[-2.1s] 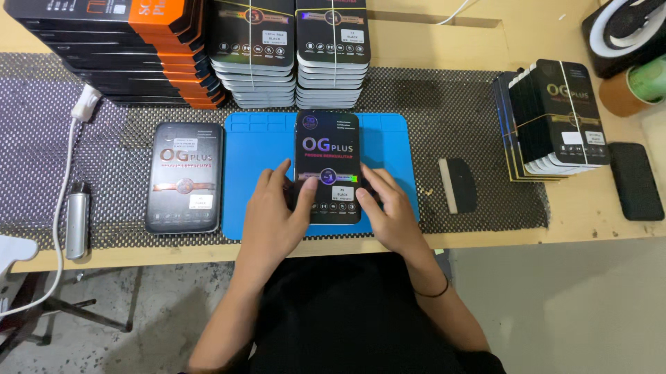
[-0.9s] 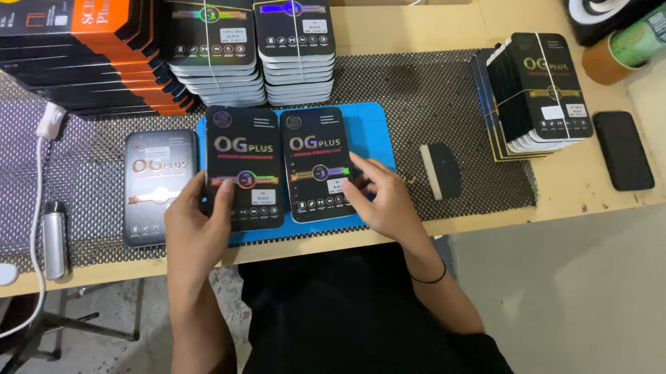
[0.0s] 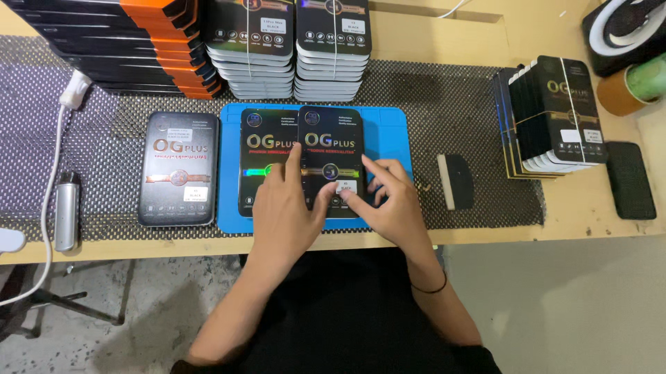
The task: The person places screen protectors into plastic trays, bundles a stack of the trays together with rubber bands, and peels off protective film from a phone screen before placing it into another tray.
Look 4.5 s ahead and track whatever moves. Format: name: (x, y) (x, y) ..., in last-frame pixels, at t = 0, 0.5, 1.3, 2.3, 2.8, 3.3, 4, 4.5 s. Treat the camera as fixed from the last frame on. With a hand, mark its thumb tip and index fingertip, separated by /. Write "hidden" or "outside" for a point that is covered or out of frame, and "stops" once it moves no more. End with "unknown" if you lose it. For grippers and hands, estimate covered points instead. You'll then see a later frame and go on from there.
black OG Plus box: (331, 159) (262, 158) (278, 161) (238, 160) stops
black OG Plus box with white tray: hidden (336, 165) (336, 165) (338, 162) (339, 164) (311, 164) stops
black phone screen: hidden hidden hidden hidden (342, 167) (342, 167) (355, 165) (360, 167)
left hand: (328, 182)/(295, 147) (260, 178)/(230, 159) (278, 183)/(257, 160) (375, 207)/(358, 177) (329, 203)/(321, 169) (239, 206)/(263, 182) (363, 221)/(323, 177) (360, 219)/(338, 184)
right hand: (347, 195)/(364, 155) (354, 190)/(366, 156) (357, 193)/(371, 178) (388, 183)/(370, 181) (375, 186)/(374, 190) (355, 191)/(367, 184) (369, 181)/(380, 168) (383, 164)/(387, 144)

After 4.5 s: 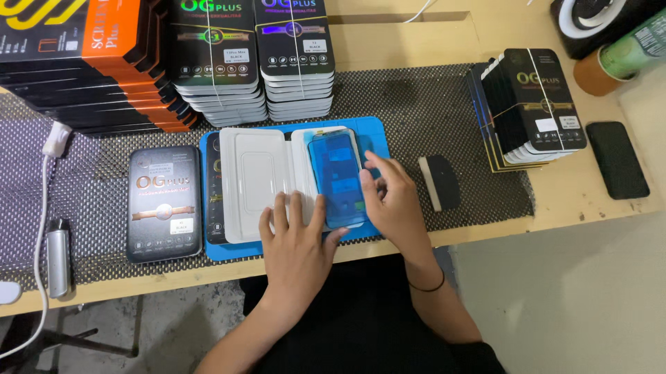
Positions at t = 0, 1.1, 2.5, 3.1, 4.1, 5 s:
black phone screen: (337, 180) (376, 163) (325, 220) (352, 223) (351, 217) (332, 224)
left hand: (345, 231)/(319, 198) (345, 230)/(318, 188) (294, 222)/(305, 222) (315, 226)/(328, 232) (302, 218)/(315, 220) (320, 217)/(323, 213)
right hand: (360, 175)/(363, 153) (404, 169)/(405, 143) (356, 224)/(351, 199) (335, 224)/(350, 195) (333, 217)/(348, 184) (344, 226)/(342, 180)

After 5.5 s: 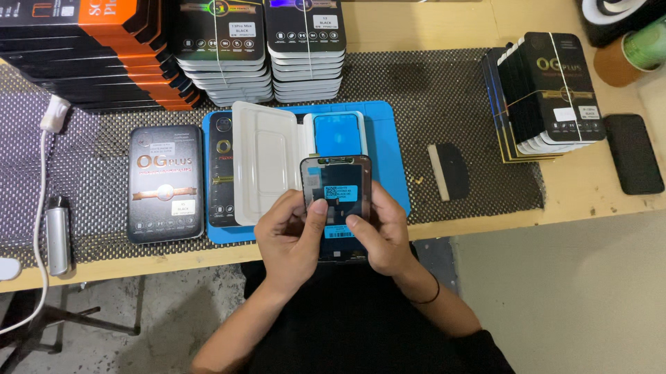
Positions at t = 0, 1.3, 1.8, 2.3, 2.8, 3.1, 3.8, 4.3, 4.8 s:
black phone screen: (337, 208) (345, 189) (359, 172) (338, 168) (321, 159) (317, 158) (324, 147) (323, 144) (340, 156)
clear OG Plus protective film: hidden hidden (359, 172) (341, 169) (381, 206) (382, 211) (307, 239) (309, 222) (341, 162)
left hand: (322, 202)/(326, 198) (320, 226)/(325, 210) (349, 229)/(344, 203) (348, 219)/(329, 194) (338, 214)/(313, 185) (336, 217)/(311, 187) (331, 208)/(329, 186) (325, 209)/(323, 188) (327, 209)/(327, 181)
right hand: (345, 208)/(340, 167) (387, 217)/(375, 167) (395, 126)/(404, 97) (362, 156)/(363, 154) (435, 193)/(436, 192) (436, 197)/(440, 195) (277, 318)/(265, 293) (308, 266)/(304, 258) (371, 111)/(374, 114)

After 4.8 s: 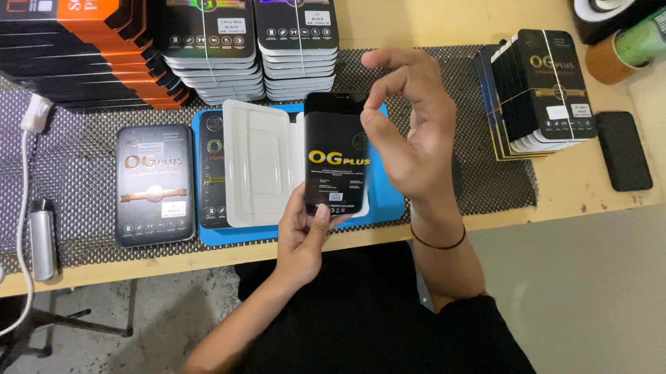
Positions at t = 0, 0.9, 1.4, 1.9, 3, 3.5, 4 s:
black OG Plus box with white tray: (291, 163) (291, 163) (291, 163) (291, 163) (443, 138) (425, 147) (425, 147)
black phone screen: (336, 154) (339, 154) (354, 168) (365, 173) (460, 164) (435, 162) (419, 162)
clear OG Plus protective film: (338, 161) (339, 154) (354, 167) (365, 173) (460, 164) (435, 162) (419, 162)
left hand: (323, 207)/(323, 179) (311, 207)/(319, 173) (319, 215)/(329, 183) (335, 222)/(344, 189) (379, 176)/(364, 136) (361, 228)/(332, 174) (354, 214)/(325, 172)
right hand: (369, 108)/(372, 111) (339, 204)/(331, 203) (391, 111)/(373, 101) (391, 176)/(390, 180) (491, 168)/(477, 159) (468, 167)/(456, 160) (451, 163)/(439, 157)

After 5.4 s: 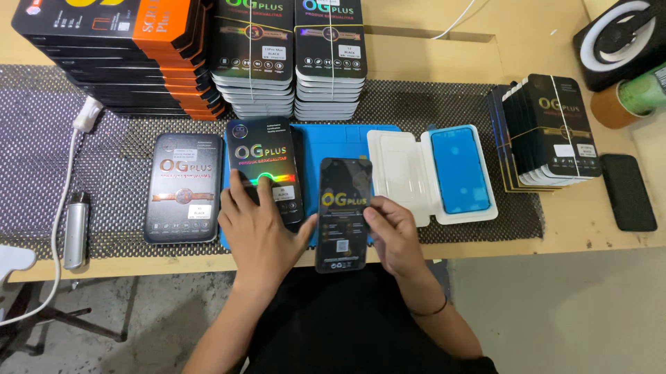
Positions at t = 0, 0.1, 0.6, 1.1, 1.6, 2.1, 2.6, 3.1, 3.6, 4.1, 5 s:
black OG Plus box with white tray: (430, 175) (430, 175) (430, 175) (430, 175) (430, 175) (430, 175) (488, 122) (499, 101) (481, 110) (455, 97) (440, 97)
black OG Plus box: (264, 172) (267, 171) (253, 169) (219, 170) stops
OG Plus box with two white labels: (183, 188) (183, 188) (183, 188) (144, 187) stops
black phone screen: (343, 215) (337, 211) (393, 175) (349, 201) (341, 189) (349, 184) (359, 184) (362, 184) (363, 187) (364, 186) (342, 178)
clear OG Plus protective film: (343, 215) (337, 211) (389, 176) (344, 204) (338, 192) stops
black squeegee with felt edge: (467, 199) (467, 199) (467, 199) (467, 199) (467, 199) (467, 199) (467, 199) (467, 199) (467, 199) (467, 199) (400, 218)
left hand: (317, 218)/(263, 180) (310, 218)/(264, 180) (285, 220)/(250, 177) (262, 217)/(219, 182) (330, 237)/(303, 195) (352, 232)/(344, 216) (355, 234)/(346, 216) (357, 235)/(347, 216) (356, 235)/(348, 216) (357, 235)/(349, 214) (350, 161)/(339, 147)
right hand: (373, 212)/(362, 207) (364, 207)/(352, 203) (409, 178)/(400, 171) (363, 195)/(365, 178) (354, 192)/(361, 168) (390, 200)/(402, 182) (433, 187)/(443, 189) (484, 158)/(481, 146) (463, 162)/(479, 143) (453, 161)/(468, 138) (403, 216)/(401, 208)

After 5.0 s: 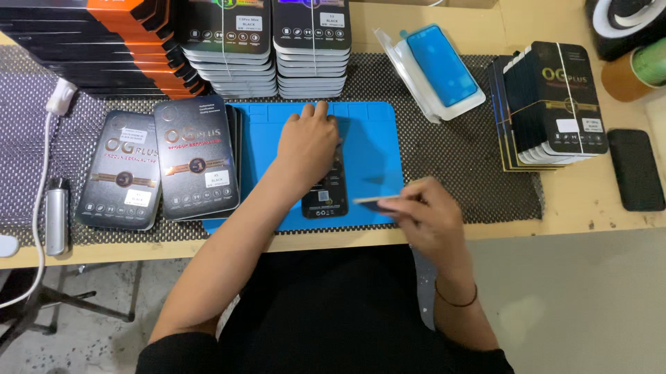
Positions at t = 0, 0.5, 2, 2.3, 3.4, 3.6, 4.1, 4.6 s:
clear OG Plus protective film: (326, 175) (326, 176) hidden hidden (324, 203) (326, 201) (329, 197) (332, 194)
black squeegee with felt edge: (380, 204) (347, 205) hidden hidden (340, 218) (335, 221) (322, 226) (321, 218)
left hand: (337, 144)/(325, 128) (332, 139)/(328, 124) (376, 146)/(372, 148) (377, 143)/(378, 148) (324, 203)/(310, 205) (345, 187)/(330, 191) (375, 146)/(345, 147) (360, 136)/(336, 133)
right hand: (386, 202)/(384, 193) (356, 207)/(346, 211) (357, 212)/(375, 226) (365, 216)/(379, 225) (346, 229)/(340, 218) (344, 225)/(341, 224) (341, 223)/(324, 221) (347, 222)/(318, 218)

